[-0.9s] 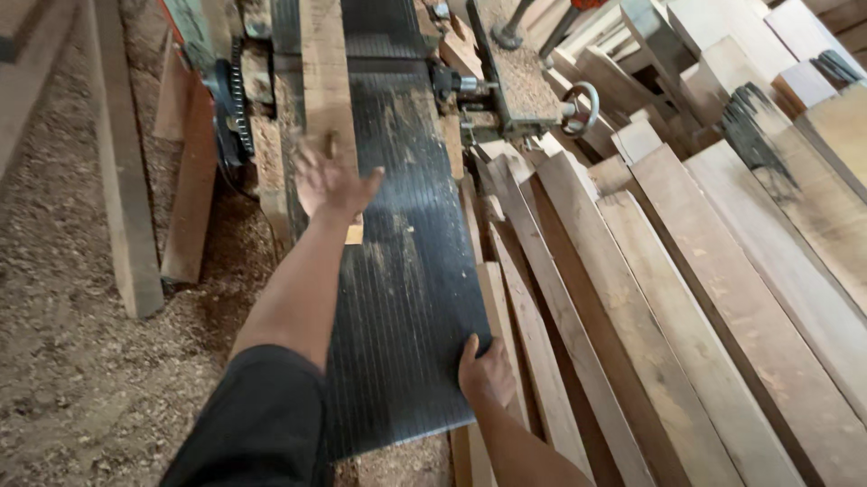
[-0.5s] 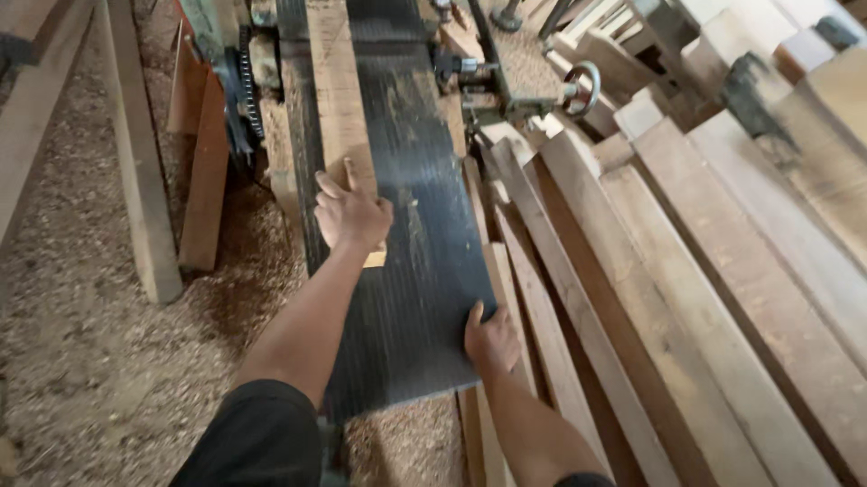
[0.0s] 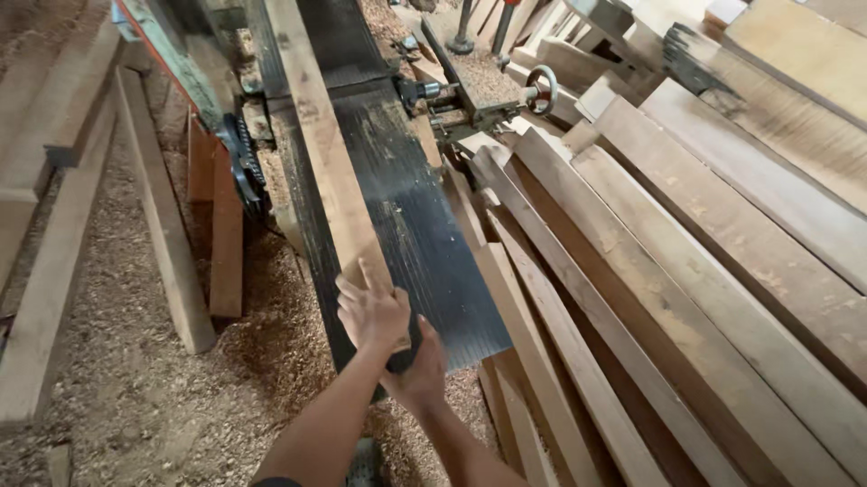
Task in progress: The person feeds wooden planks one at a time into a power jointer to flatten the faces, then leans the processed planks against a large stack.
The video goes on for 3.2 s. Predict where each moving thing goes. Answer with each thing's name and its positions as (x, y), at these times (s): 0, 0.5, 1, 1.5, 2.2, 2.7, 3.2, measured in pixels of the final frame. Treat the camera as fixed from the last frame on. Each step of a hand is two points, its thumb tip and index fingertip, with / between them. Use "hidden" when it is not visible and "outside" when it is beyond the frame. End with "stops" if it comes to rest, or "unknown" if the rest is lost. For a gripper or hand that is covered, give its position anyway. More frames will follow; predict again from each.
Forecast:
long light wooden plank: (318, 122) (335, 205) (375, 287) (380, 314) (412, 389) (416, 411) (411, 397)
left hand: (391, 289)/(353, 259) (424, 373)/(375, 345) (401, 302)/(351, 259) (420, 336)/(381, 287) (472, 472)/(428, 410) outside outside
right hand: (374, 365)/(424, 321) (391, 439)/(421, 400) outside outside outside outside outside

